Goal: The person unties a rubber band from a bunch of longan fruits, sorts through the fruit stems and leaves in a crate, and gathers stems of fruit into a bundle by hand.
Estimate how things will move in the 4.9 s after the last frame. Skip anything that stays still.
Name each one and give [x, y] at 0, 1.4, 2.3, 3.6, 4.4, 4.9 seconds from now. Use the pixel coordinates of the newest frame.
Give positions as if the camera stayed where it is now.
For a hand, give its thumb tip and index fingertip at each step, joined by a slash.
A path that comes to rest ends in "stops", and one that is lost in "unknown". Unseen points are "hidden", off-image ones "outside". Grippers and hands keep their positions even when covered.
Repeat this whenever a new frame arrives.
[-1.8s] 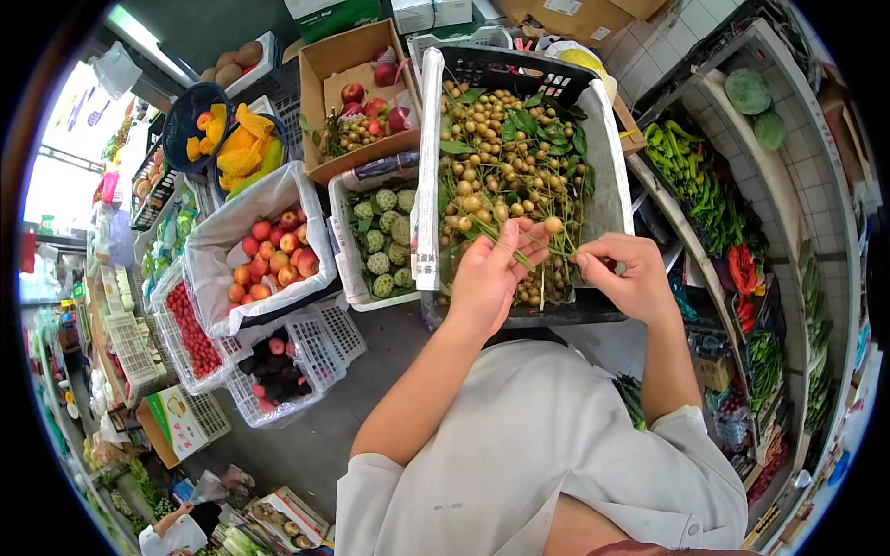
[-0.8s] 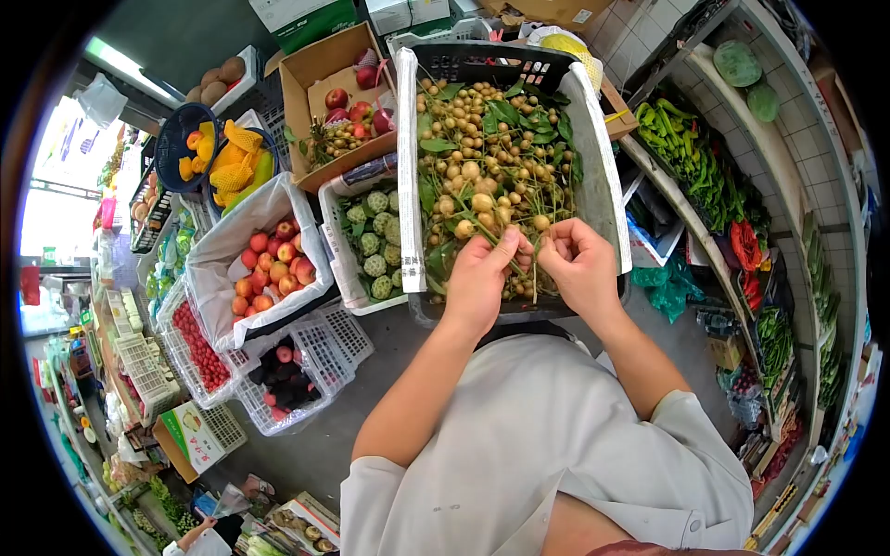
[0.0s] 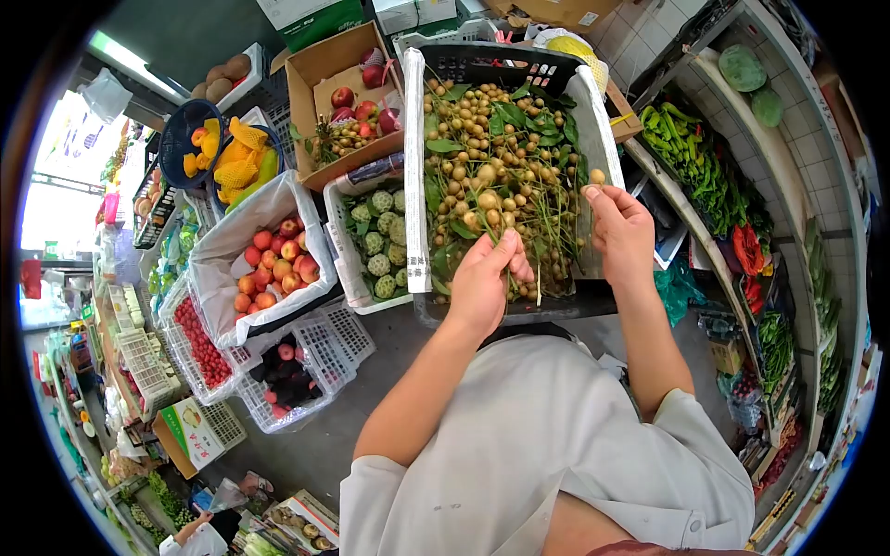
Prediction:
bunch of longan stems: [492, 211] [475, 216] [480, 217] [512, 228] [546, 223] [572, 239]
left hand: [508, 231]/[515, 249] [482, 221]/[502, 236] [503, 223]/[527, 232] [521, 250]/[551, 258] [533, 256]/[532, 284] [553, 262]/[544, 290]
right hand: [592, 190]/[588, 193] [573, 185]/[576, 181] [545, 191]/[543, 174] [541, 302]/[539, 296] [586, 193]/[583, 178] [614, 205]/[594, 200]

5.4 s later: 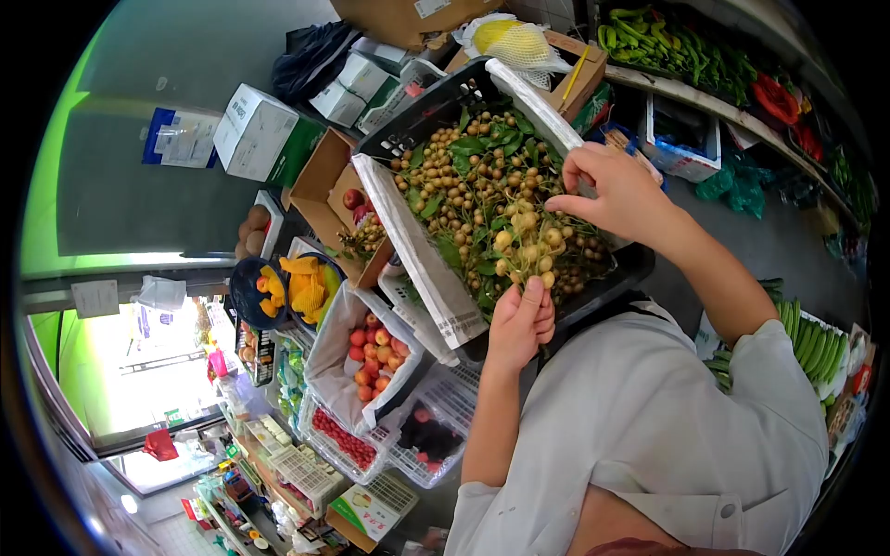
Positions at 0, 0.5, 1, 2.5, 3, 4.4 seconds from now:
bunch of longan stems: [528, 247] [527, 251] [500, 250] [494, 251] [497, 255] [471, 259]
left hand: [532, 274]/[542, 300] [534, 269]/[540, 296] [501, 276]/[511, 298] [501, 293]/[497, 305] [509, 291]/[502, 303] [488, 272]/[506, 268]
right hand: [561, 207]/[571, 186] [562, 248]/[564, 241] [614, 104]/[615, 84] [517, 219]/[512, 219] [527, 246]/[524, 243] [531, 306]/[519, 301]

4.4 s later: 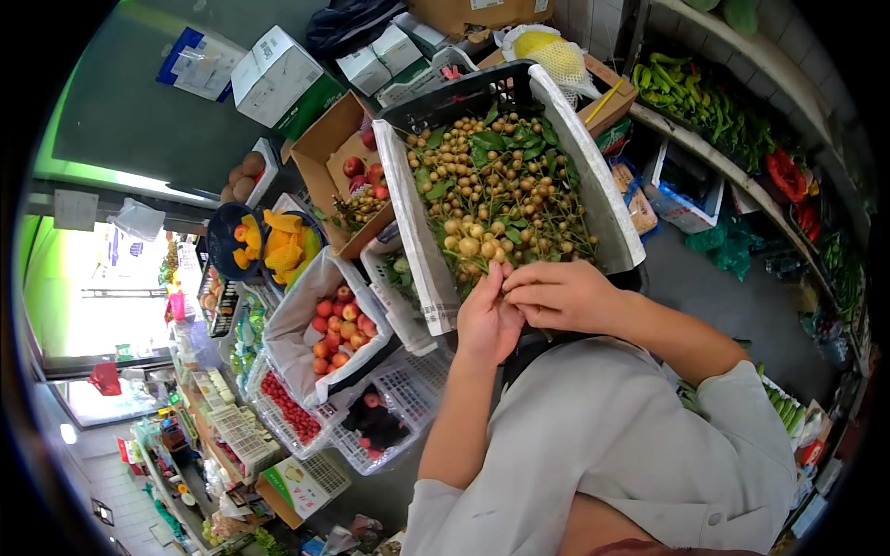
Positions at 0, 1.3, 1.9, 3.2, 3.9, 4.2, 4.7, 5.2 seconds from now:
bunch of longan stems: [478, 247] [475, 250] [480, 245] [470, 257] [462, 259] [465, 262] [461, 254] [455, 258]
left hand: [490, 264]/[509, 265] [491, 263]/[502, 280] [493, 262]/[504, 278] [496, 259]/[500, 273] [482, 267]/[500, 264] [468, 280]/[496, 281] [453, 270]/[482, 283] [462, 272]/[481, 277]
right hand: [530, 307]/[520, 299] [503, 206]/[503, 175] [508, 191]/[513, 187] [476, 230]/[470, 224] [524, 314]/[511, 301] [551, 179]/[550, 173] [552, 254]/[573, 249] [523, 218]/[515, 216]

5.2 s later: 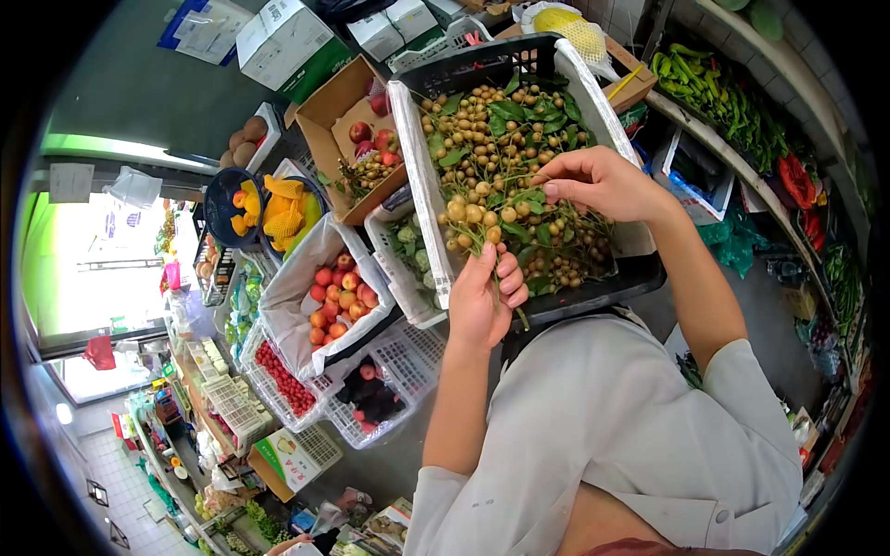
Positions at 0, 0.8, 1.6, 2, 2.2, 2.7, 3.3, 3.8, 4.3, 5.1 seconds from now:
bunch of longan stems: [474, 228] [473, 234] [487, 230] [485, 226] [483, 228] [483, 225] [483, 227] [477, 226] [456, 242] [468, 239]
left hand: [480, 243]/[500, 249] [489, 251]/[501, 239] [482, 248]/[509, 251] [471, 247]/[504, 256] [464, 250]/[499, 257] [461, 244]/[496, 253] [462, 242]/[496, 252] [463, 244]/[496, 253] [469, 239]/[497, 256] [483, 242]/[505, 270]
right hand: [550, 190]/[540, 187] [514, 261]/[512, 246] [539, 261]/[532, 258] [513, 220]/[511, 220] [513, 230]/[507, 226] [537, 172]/[534, 159] [525, 155]/[529, 149] [534, 142]/[535, 135] [554, 103]/[542, 85] [544, 109]/[537, 98]

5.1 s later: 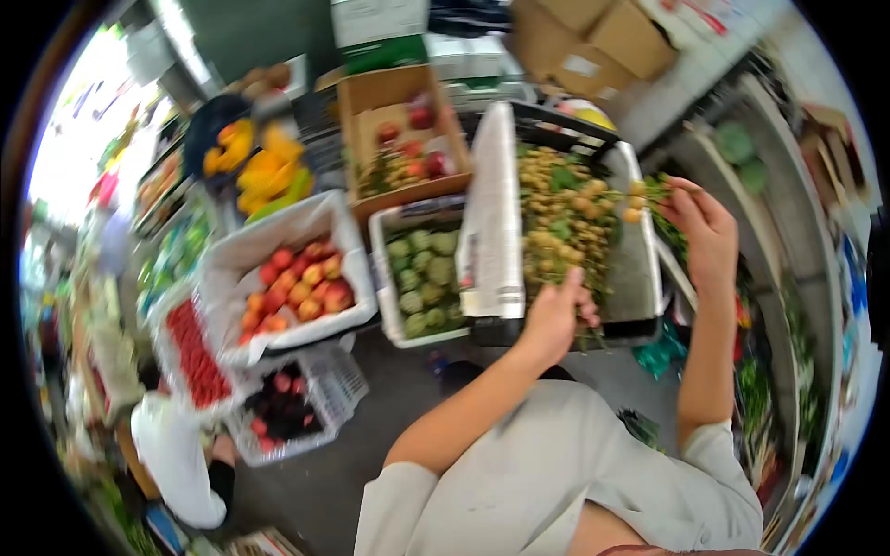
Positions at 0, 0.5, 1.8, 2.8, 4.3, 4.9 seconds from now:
bunch of longan stems: [556, 260] [555, 260] [570, 255] [592, 268] [595, 271] [632, 287]
longan sprig: [620, 199] [607, 219] [589, 249] [658, 259] hidden hidden
left hand: [574, 266]/[579, 296] [571, 266]/[582, 302] [556, 262]/[581, 268] [596, 290]/[600, 294] [578, 290]/[593, 291] [634, 330]/[632, 335]
right hand: [682, 192]/[670, 183] [663, 215]/[655, 200] [587, 318]/[588, 303] [675, 265]/[665, 251] [609, 351]/[616, 318] [660, 268]/[619, 261]

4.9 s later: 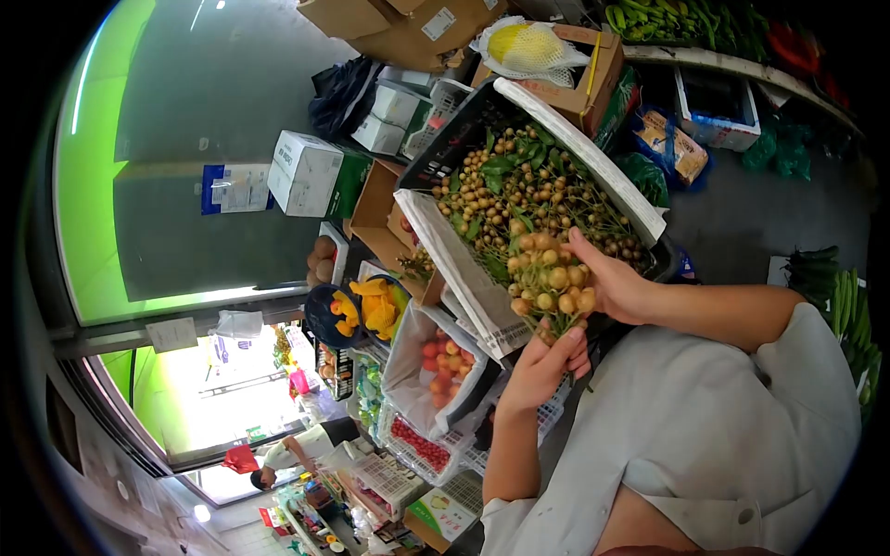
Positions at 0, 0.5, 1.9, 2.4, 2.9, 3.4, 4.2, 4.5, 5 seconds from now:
bunch of longan stems: [551, 285] [543, 295] hidden [494, 291] [494, 296] [491, 299] [484, 309] [483, 313] [476, 310]
leafy longan branch: hidden hidden hidden [526, 229] [533, 222] [505, 186] [455, 239] [447, 261] [468, 280]
left hand: [576, 328]/[585, 328] [588, 335]/[596, 361] unknown
right hand: [572, 232]/[540, 253] [539, 228]/[517, 261] [592, 244]/[604, 232] [539, 203]/[547, 196] [570, 208]/[552, 168] [520, 171]/[531, 177] [477, 228]/[484, 233] [473, 273]/[480, 274] [480, 311]/[494, 313]

